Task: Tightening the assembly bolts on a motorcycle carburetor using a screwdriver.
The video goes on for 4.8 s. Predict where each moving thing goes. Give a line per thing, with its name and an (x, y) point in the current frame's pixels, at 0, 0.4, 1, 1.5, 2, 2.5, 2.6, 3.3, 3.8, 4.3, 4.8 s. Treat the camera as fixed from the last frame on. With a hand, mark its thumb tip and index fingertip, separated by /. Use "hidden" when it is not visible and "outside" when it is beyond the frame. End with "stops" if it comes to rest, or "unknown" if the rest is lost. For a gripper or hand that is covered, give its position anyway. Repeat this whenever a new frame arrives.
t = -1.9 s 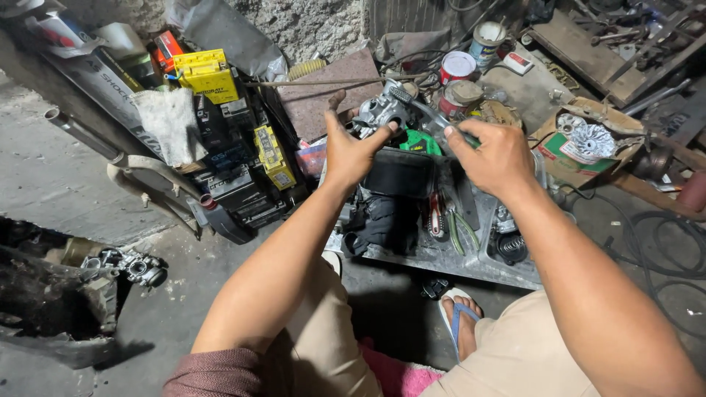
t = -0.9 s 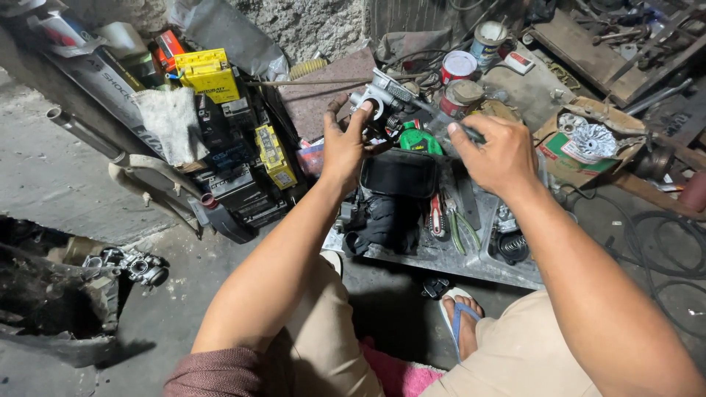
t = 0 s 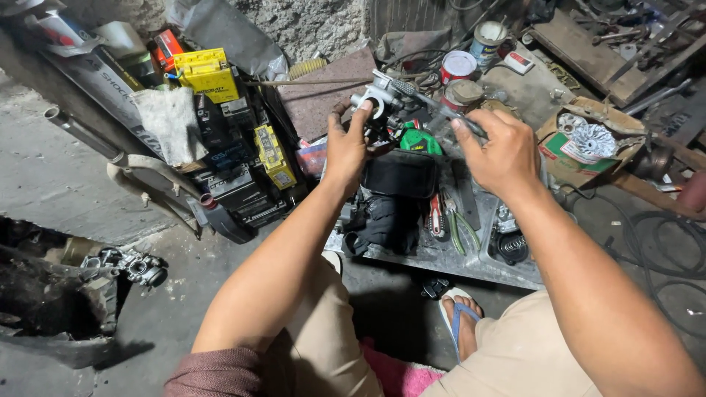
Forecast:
silver metal carburetor: (383, 104) (376, 105) (384, 105) (381, 108) (370, 98) (366, 107) (367, 106) (362, 104) (362, 104) (365, 109) (365, 110)
toothbrush with clear and green handle: (441, 108) (444, 109) (442, 108) (438, 111) (458, 104) (442, 169) (441, 173) (447, 159) (453, 104) (439, 115) (441, 114)
left hand: (368, 103)/(350, 103) (360, 99)/(350, 103) (388, 110)/(354, 104) (404, 129)/(364, 109) (360, 96)/(359, 109) (336, 88)/(361, 103) (340, 86)/(362, 102) (322, 80)/(359, 94) (322, 86)/(362, 100) (329, 90)/(369, 107) (328, 95)/(365, 108)
right hand: (458, 125)/(467, 125) (461, 123)/(470, 125) (458, 124)/(467, 126) (456, 127)/(465, 125) (480, 124)/(488, 124) (455, 177)/(458, 167) (454, 179)/(456, 171) (458, 168)/(459, 162) (470, 114)/(484, 116) (455, 118)/(471, 120) (453, 119)/(471, 120)

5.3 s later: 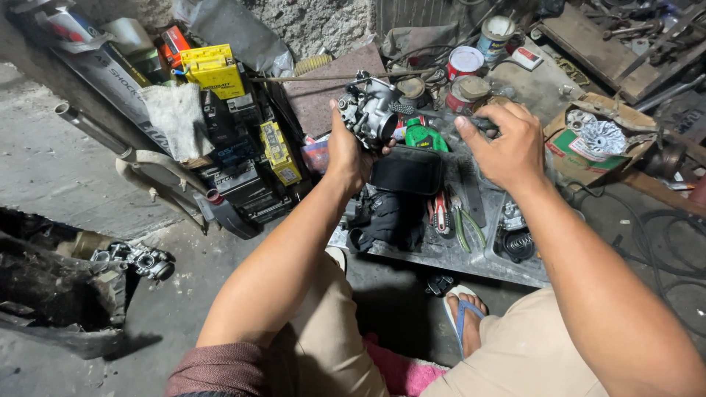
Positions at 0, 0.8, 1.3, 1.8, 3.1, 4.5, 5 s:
toothbrush with clear and green handle: (443, 116) (445, 109) (441, 110) (442, 115) (424, 116) (418, 125) (428, 116)
left hand: (331, 95)/(372, 109) (342, 96)/(377, 107) (347, 93)/(371, 104) (339, 94)/(374, 106) (351, 84)/(369, 104) (344, 90)/(358, 103) (338, 87)/(354, 103)
right hand: (456, 120)/(475, 120) (467, 118)/(479, 116) (457, 121)/(467, 124) (457, 123)/(468, 126) (451, 129)/(454, 137) (430, 142)/(438, 136) (451, 131)/(461, 127)

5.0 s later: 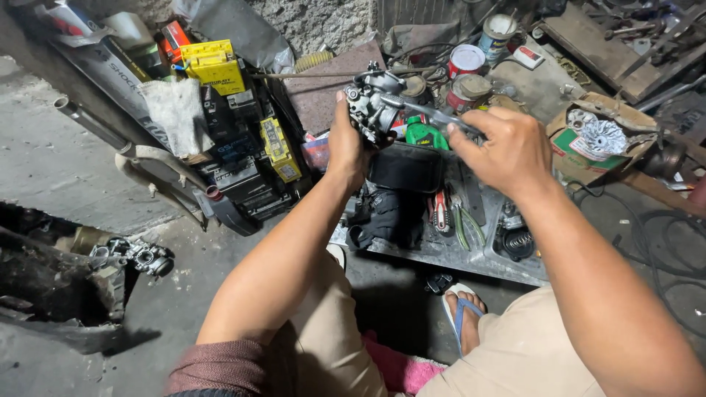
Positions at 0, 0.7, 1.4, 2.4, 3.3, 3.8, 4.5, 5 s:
toothbrush with clear and green handle: (431, 114) (429, 121) (430, 130) (430, 113) (430, 121) (428, 117) (422, 118) (419, 119)
left hand: (341, 84)/(357, 100) (336, 86)/(359, 100) (344, 100)/(346, 112) (344, 93)/(358, 103) (334, 91)/(351, 94) (331, 89)/(352, 95) (326, 94)/(363, 109) (328, 95)/(363, 111)
right hand: (454, 129)/(465, 125) (444, 139)/(458, 128) (444, 143)/(454, 134) (450, 133)/(459, 126) (455, 134)/(463, 133) (451, 133)/(465, 128) (442, 137)/(445, 127) (437, 138)/(440, 128)

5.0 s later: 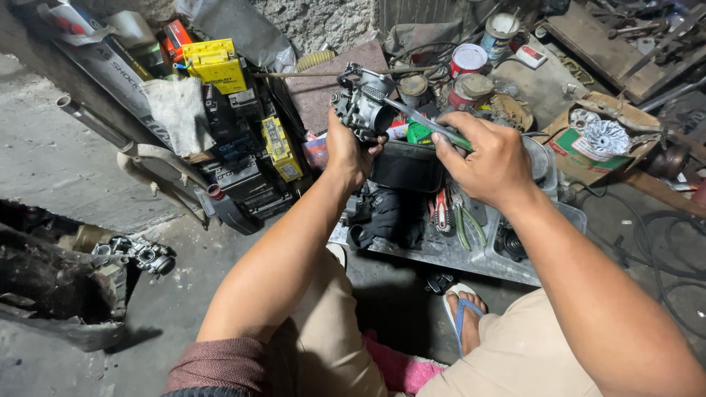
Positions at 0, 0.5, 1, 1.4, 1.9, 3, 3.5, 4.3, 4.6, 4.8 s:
silver metal carburetor: (363, 101) (362, 99) (349, 96) (342, 98) (351, 102) (355, 94) stops
toothbrush with clear and green handle: (420, 118) (410, 127) (405, 138) (443, 111) (436, 188) (433, 109) (422, 124) (429, 115) (422, 127) (423, 125)
left hand: (330, 94)/(365, 110) (334, 87)/(363, 104) (319, 91)/(345, 106) (308, 85)/(338, 91) (316, 91)/(350, 101) (317, 85)/(350, 80) (318, 85)/(353, 83) (311, 94)/(341, 87) (321, 91)/(351, 91) (314, 95)/(348, 99)
right hand: (439, 138)/(442, 128) (434, 142)/(427, 132) (428, 158)/(430, 151) (462, 130)/(462, 115) (448, 192)/(454, 183) (453, 121)/(458, 131) (437, 134)/(451, 139) (450, 123)/(465, 129) (441, 140)/(455, 135) (447, 139)/(463, 133)

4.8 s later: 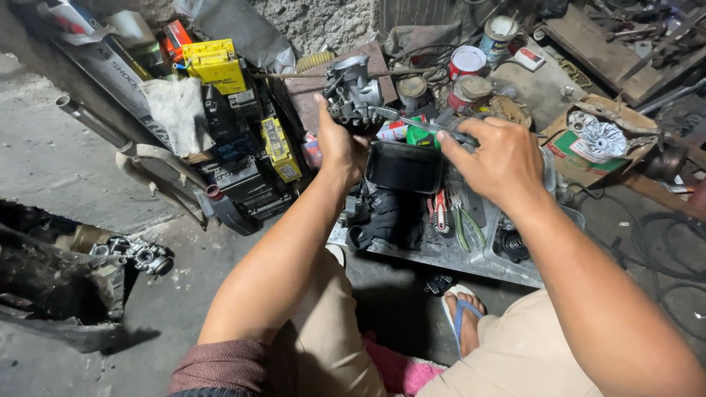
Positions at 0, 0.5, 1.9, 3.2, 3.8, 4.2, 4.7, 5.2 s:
silver metal carburetor: (354, 96) (360, 97) (364, 100) (375, 108) (371, 109) (372, 108) (361, 107) (367, 105)
toothbrush with clear and green handle: (421, 126) (420, 129) (417, 130) (426, 123) (422, 126) (427, 121) (443, 111) (433, 130)
left hand: (313, 96)/(347, 100) (318, 86)/(354, 94) (321, 84)/(360, 96) (337, 84)/(373, 103) (334, 86)/(370, 103) (333, 86)/(371, 101) (307, 76)/(360, 90) (321, 75)/(361, 85)
right hand: (446, 140)/(462, 134) (441, 142)/(454, 137) (439, 145)/(448, 140) (444, 140)/(457, 132) (446, 134)/(458, 132) (447, 134)/(462, 129) (468, 126)/(481, 132) (446, 143)/(460, 137)

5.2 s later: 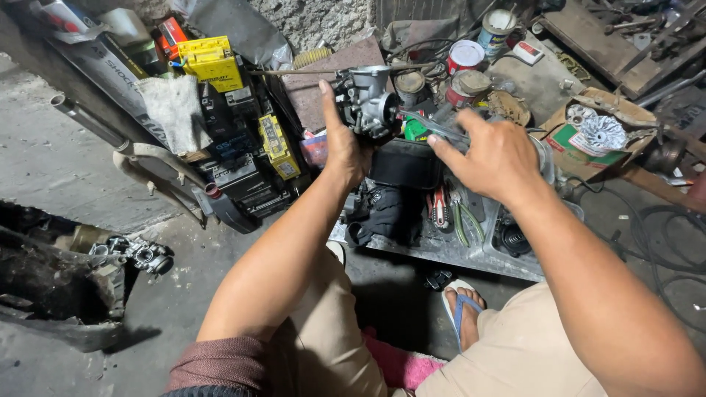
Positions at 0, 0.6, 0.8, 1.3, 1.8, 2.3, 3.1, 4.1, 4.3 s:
toothbrush with clear and green handle: (432, 126) (432, 125) (437, 125) (429, 126) (434, 126) (436, 120) (431, 126) (448, 182) (453, 170)
left hand: (320, 71)/(360, 81) (329, 78)/(365, 84) (329, 79)/(366, 86) (323, 80)/(358, 85) (330, 78)/(357, 84) (325, 80)/(362, 85) (327, 78)/(357, 85) (354, 82)/(373, 98) (356, 85)/(377, 100)
right hand: (446, 140)/(460, 133) (453, 131)/(461, 125) (454, 137)/(461, 127) (449, 134)/(459, 150) (451, 142)/(458, 129) (453, 127)/(467, 130) (452, 136)/(460, 133) (459, 189)/(464, 186) (464, 175)/(465, 173)

